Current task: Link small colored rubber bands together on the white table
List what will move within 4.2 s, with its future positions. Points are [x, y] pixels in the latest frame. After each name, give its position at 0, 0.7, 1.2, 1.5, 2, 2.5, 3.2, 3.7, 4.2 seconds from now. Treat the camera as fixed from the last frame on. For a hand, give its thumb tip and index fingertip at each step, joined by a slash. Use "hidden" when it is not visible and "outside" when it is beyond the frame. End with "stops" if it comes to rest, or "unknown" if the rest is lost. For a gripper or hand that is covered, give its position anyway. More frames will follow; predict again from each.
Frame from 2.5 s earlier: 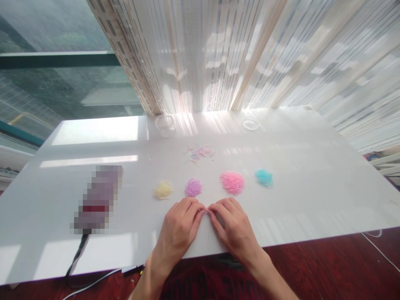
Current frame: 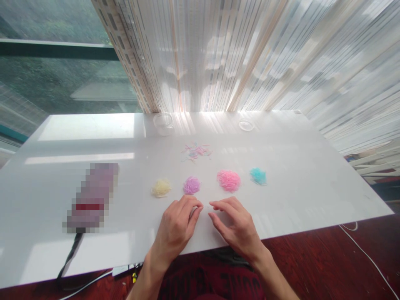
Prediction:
purple rubber band: [202, 207] [206, 206] [206, 206] [205, 207] [205, 207] [190, 183] hidden hidden hidden
left hand: [200, 207]/[202, 210] [201, 210]/[204, 206] [200, 209]/[204, 208] [201, 209]/[203, 210] [200, 209]/[203, 209] [187, 186]/[188, 185] [184, 188]/[187, 183] [200, 189]/[204, 183] [192, 162]/[197, 159]

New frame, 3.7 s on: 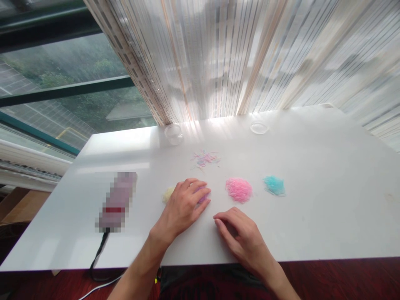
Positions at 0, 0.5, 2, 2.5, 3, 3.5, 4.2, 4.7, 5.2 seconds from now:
small bunch of mixed-color rubber bands: hidden hidden hidden [204, 160] [204, 162] [202, 156] [211, 221] [213, 224] [213, 224]
left hand: [207, 198]/[210, 192] [198, 171]/[203, 167] [209, 162]/[213, 165] [206, 154]/[208, 155] [201, 163]/[205, 162] [201, 156]/[203, 158] [206, 225]/[211, 227] [207, 231]/[211, 223] [204, 230]/[208, 222]
right hand: [219, 220]/[214, 222] [221, 220]/[215, 223] [222, 219]/[218, 224] [221, 218]/[217, 223] [220, 220]/[216, 224] [220, 220]/[216, 224] [224, 215]/[220, 214] [205, 178]/[199, 179] [210, 174]/[207, 178]

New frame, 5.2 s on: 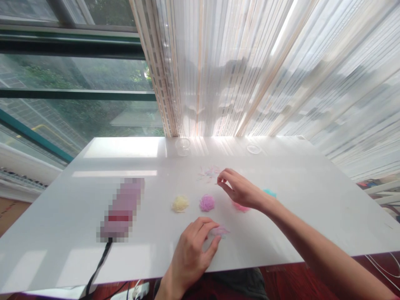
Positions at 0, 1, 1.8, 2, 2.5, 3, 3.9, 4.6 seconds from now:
purple rubber band: hidden [220, 215] [204, 201] [202, 202] [206, 200] hidden hidden hidden
left hand: [216, 235]/[220, 228] [218, 216]/[216, 215] [203, 205]/[199, 203] [200, 205]/[196, 201] [203, 203]/[201, 199] [202, 203]/[199, 196] [219, 222]/[224, 220] [220, 222]/[224, 220]
right hand: [220, 184]/[217, 187] [230, 218]/[227, 220] [230, 218]/[228, 219] [230, 218]/[227, 219] [230, 219]/[227, 220] [230, 218]/[227, 220] [230, 220]/[229, 217] [231, 220]/[230, 217]

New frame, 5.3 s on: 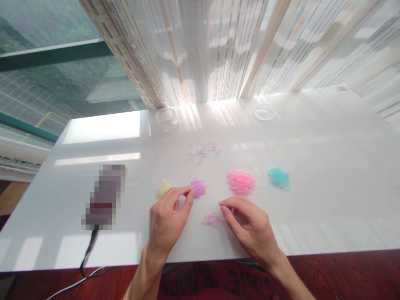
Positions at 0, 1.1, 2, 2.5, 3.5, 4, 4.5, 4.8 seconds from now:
left hand: [191, 192]/[193, 192] [207, 221]/[209, 214] [205, 220]/[207, 221] [204, 220]/[208, 220] [205, 221]/[209, 219] [208, 223]/[210, 217] [206, 224]/[211, 225] [207, 225]/[210, 228]
right hand: [224, 208]/[220, 209] [222, 213]/[214, 209] [217, 222]/[210, 216] [222, 221]/[219, 225] [218, 222]/[213, 221] [220, 222]/[214, 223] [218, 229]/[213, 220] [219, 227]/[215, 223]

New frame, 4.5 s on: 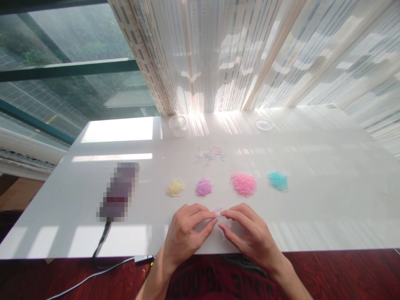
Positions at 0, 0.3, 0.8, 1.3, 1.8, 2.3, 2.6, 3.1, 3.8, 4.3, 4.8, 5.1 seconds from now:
turquoise rubber band: hidden [219, 219] [219, 219] [219, 220] [221, 220] [293, 186] [287, 182] hidden hidden hidden hidden hidden
right hand: [224, 223]/[220, 214] [225, 221]/[222, 217] [226, 221]/[220, 219] [225, 222]/[222, 221] [226, 222]/[223, 224] [297, 186]/[295, 187] [291, 183]/[288, 184] [293, 192]/[288, 189] [223, 217]/[218, 213] [226, 217]/[221, 215] [229, 215]/[225, 215] [229, 214]/[225, 213]

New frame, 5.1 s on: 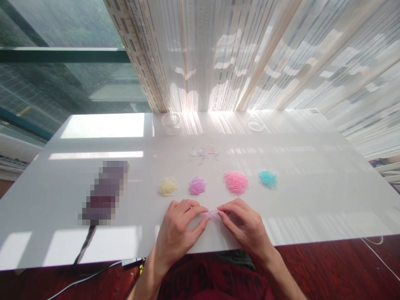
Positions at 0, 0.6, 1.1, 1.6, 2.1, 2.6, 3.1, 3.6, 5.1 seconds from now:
pink rubber band: hidden [216, 214] [217, 214] [244, 186] hidden hidden hidden hidden hidden
pink rubber band: hidden hidden hidden hidden hidden hidden hidden [220, 210] [227, 190]
right hand: [221, 212]/[218, 211] [221, 215]/[216, 215] [222, 215]/[220, 217] [247, 189]/[246, 190] [249, 191]/[245, 189] [218, 216]/[214, 210] [219, 213]/[214, 215] [224, 210]/[222, 211] [234, 190]/[231, 191]

